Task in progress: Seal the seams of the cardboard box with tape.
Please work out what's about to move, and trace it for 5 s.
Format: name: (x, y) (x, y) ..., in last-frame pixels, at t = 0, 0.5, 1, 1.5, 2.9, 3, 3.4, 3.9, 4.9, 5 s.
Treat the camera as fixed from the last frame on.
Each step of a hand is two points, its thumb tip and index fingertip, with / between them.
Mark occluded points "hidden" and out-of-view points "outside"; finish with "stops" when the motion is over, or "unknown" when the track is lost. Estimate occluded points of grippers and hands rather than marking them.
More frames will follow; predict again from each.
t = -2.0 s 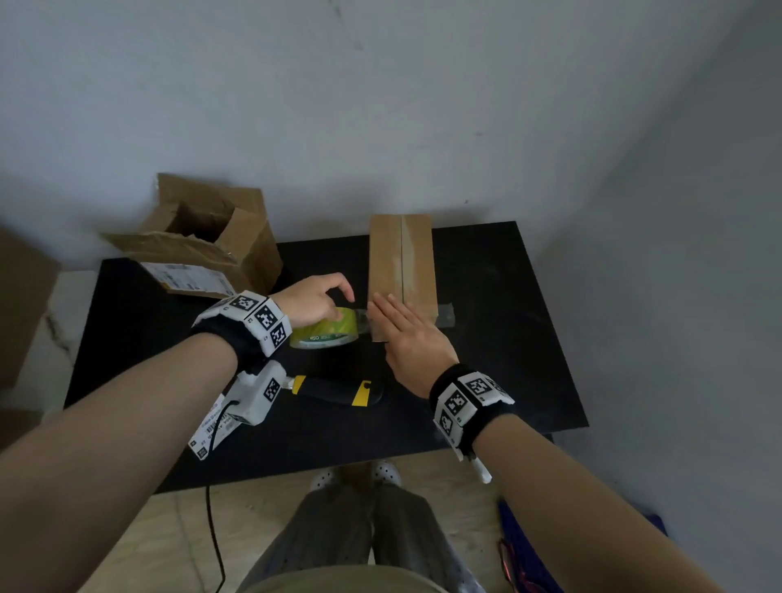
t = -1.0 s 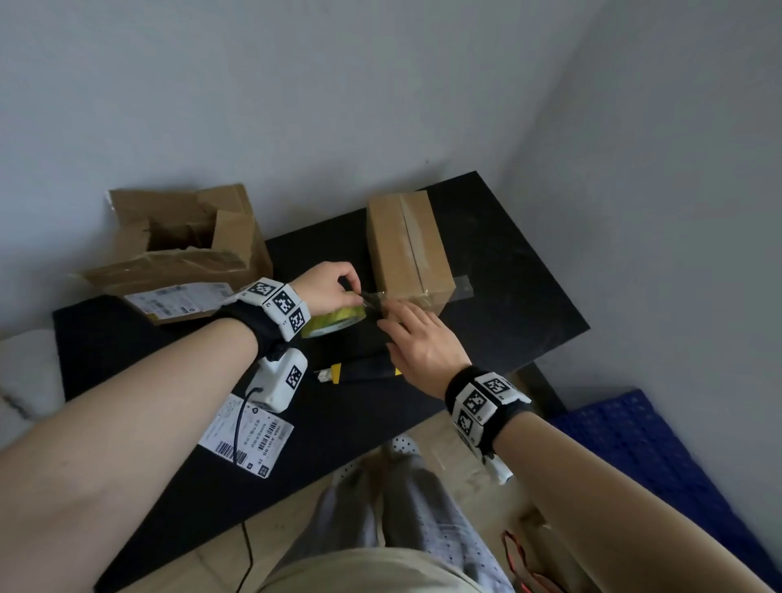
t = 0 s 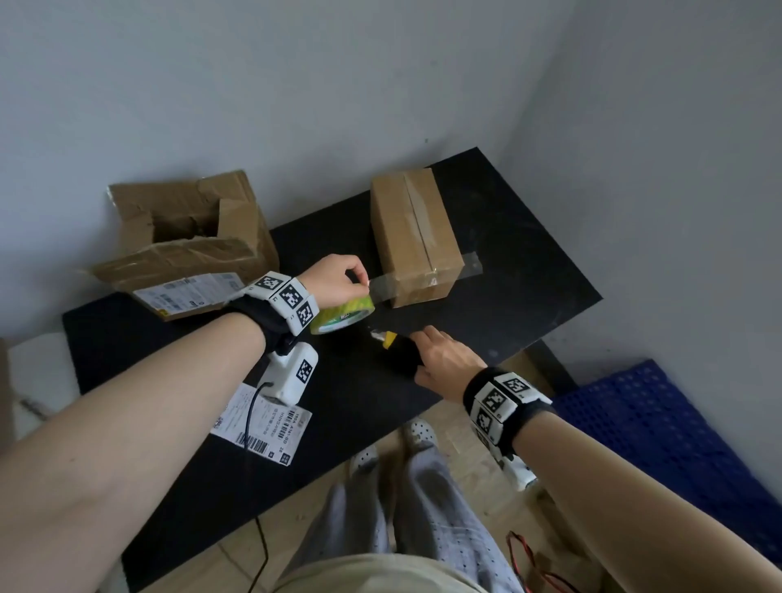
roll of clear yellowish tape: (342, 313) (346, 313) (353, 316) (356, 313) (344, 320) (344, 320) (330, 321) (321, 327) stops
black and yellow utility knife: (404, 351) (422, 330) (414, 329) (404, 311) (395, 347) (406, 349) stops
left hand: (370, 289)/(368, 285) (373, 280)/(368, 282) (380, 286)/(372, 290) (380, 283)/(375, 287) (366, 286)/(366, 285) (365, 285)/(365, 286) (353, 290)/(352, 289) (336, 321)/(343, 300) (342, 352)/(334, 340) (341, 353)/(336, 342)
right hand: (415, 366)/(408, 332) (413, 330)/(417, 331) (404, 321)/(414, 330) (417, 326)/(417, 325) (400, 340)/(401, 318) (401, 321)/(394, 295) (399, 302)/(389, 262) (345, 301)/(346, 282) (354, 335)/(363, 330) (364, 334)/(368, 330)

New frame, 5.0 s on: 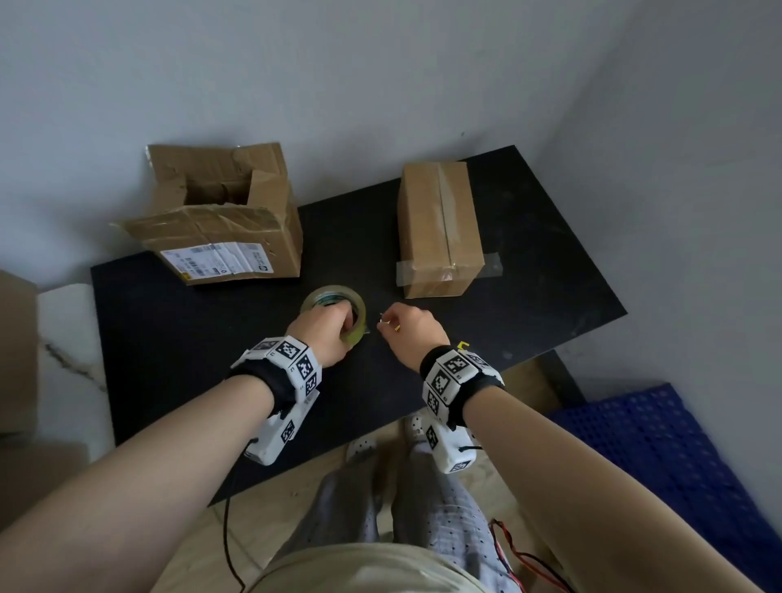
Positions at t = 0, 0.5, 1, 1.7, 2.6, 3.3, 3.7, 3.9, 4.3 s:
small closed cardboard box: (439, 229) (439, 229) (439, 229) (439, 229) (439, 229) (441, 224) (440, 227) (450, 238) (453, 248)
roll of clear yellowish tape: (334, 314) (329, 312) (351, 302) stops
left hand: (355, 336)/(351, 325) (375, 315)/(370, 304) (421, 283)/(417, 255) (417, 269)/(414, 260) (422, 274)/(415, 274) (428, 268)/(414, 271) (402, 259)/(406, 252) (404, 246)/(400, 230) (456, 282)/(422, 225)
right hand: (379, 320)/(384, 317) (428, 315)/(431, 307) (489, 295)/(483, 253) (485, 264)/(479, 253) (479, 269)/(483, 271) (450, 275)/(476, 250) (481, 278)/(469, 272) (453, 293)/(430, 280) (466, 280)/(459, 219)

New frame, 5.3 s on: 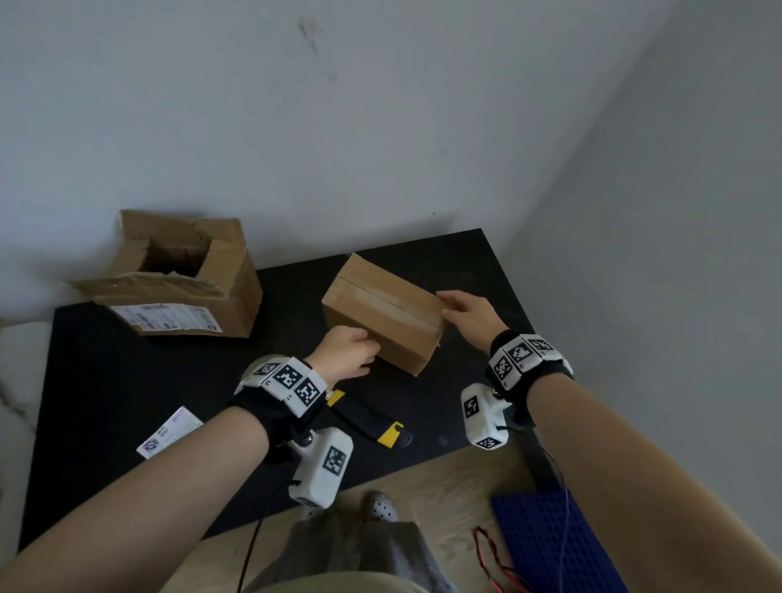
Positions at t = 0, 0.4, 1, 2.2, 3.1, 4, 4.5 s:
small closed cardboard box: (385, 313) (369, 298) (363, 289) stops
roll of clear yellowish tape: (259, 369) (259, 369) (259, 369) (215, 410) (191, 440) (250, 375) (275, 353)
left hand: (376, 347)/(365, 334) (352, 333)/(339, 294) (323, 327)/(324, 299) (271, 416)/(279, 411) (296, 368)/(289, 377) (315, 327)/(275, 353) (322, 328)/(283, 349)
right hand: (443, 311)/(435, 293) (410, 326)/(408, 303) (393, 317)/(398, 298) (310, 410)/(314, 394) (323, 341)/(330, 342) (411, 319)/(417, 323) (406, 318)/(417, 326)

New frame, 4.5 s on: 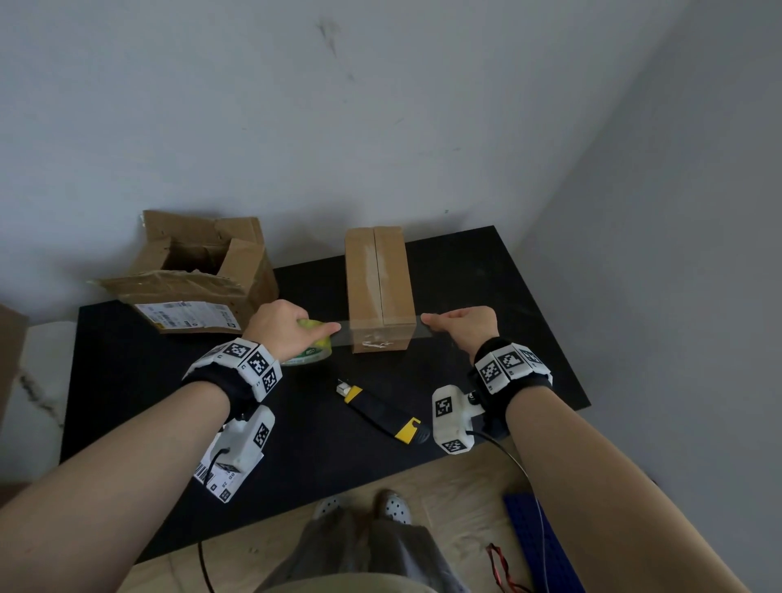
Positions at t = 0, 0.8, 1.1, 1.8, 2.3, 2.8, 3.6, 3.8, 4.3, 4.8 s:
roll of clear yellowish tape: (307, 344) (305, 345) (307, 345) (312, 345) (303, 345) (295, 356) (292, 356) (295, 356) (301, 359) (304, 358)
black and yellow utility knife: (382, 412) (382, 412) (382, 412) (382, 412) (382, 412) (382, 412) (367, 407) (371, 398) (341, 398) (339, 394)
left hand: (341, 324)/(302, 345) (352, 324)/(300, 338) (354, 323)/(304, 336) (353, 321)/(315, 338) (326, 340)/(329, 325) (325, 344)/(328, 331) (321, 343)/(326, 331) (323, 332)/(321, 334) stops
right hand: (423, 314)/(434, 322) (419, 315)/(430, 323) (421, 315)/(432, 322) (440, 310)/(445, 291) (374, 355)/(357, 314) (372, 358)/(362, 323) (370, 421)/(371, 385) (358, 414)/(370, 377) (325, 385)/(333, 379) (328, 379)/(330, 379)

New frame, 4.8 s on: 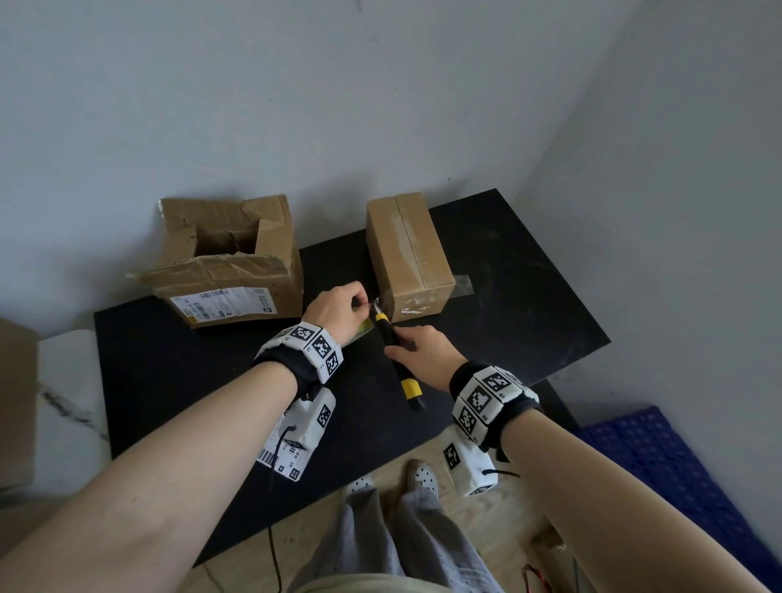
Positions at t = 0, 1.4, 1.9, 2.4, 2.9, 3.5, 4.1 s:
roll of clear yellowish tape: (354, 329) (346, 345) (344, 364) (336, 361) (331, 364) (327, 363) (322, 363)
black and yellow utility knife: (398, 357) (395, 368) (409, 380) stops
left hand: (368, 303)/(365, 306) (359, 330)/(357, 317) (363, 361)/(363, 339) (348, 374)/(344, 327) (350, 379)/(344, 356) (361, 373)/(352, 354) (398, 308)/(384, 293)
right hand: (385, 344)/(383, 346) (394, 381)/(400, 349) (365, 342)/(371, 333) (359, 349)/(360, 351) (352, 361)/(364, 353) (409, 362)/(410, 353) (471, 321)/(467, 285)

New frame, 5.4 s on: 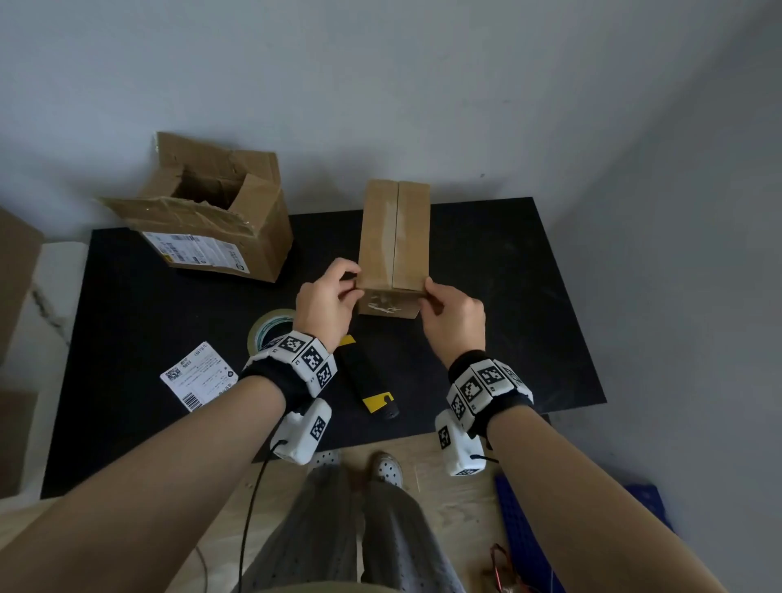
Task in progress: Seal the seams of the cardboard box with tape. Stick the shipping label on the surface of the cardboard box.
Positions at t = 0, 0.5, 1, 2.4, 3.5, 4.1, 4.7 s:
small closed cardboard box: (395, 247) (395, 247) (395, 247) (396, 244) (393, 252) (399, 261) (401, 272)
left hand: (361, 292)/(360, 273) (366, 291)/(363, 286) (365, 291)/(363, 290) (411, 271)/(370, 242) (362, 278)/(353, 256) (363, 298)/(357, 270) (217, 394)/(214, 378)
right hand: (427, 300)/(429, 277) (420, 298)/(424, 293) (386, 299)/(423, 282) (427, 287)/(423, 278) (431, 292)/(432, 267) (443, 285)/(440, 259) (286, 346)/(280, 329)

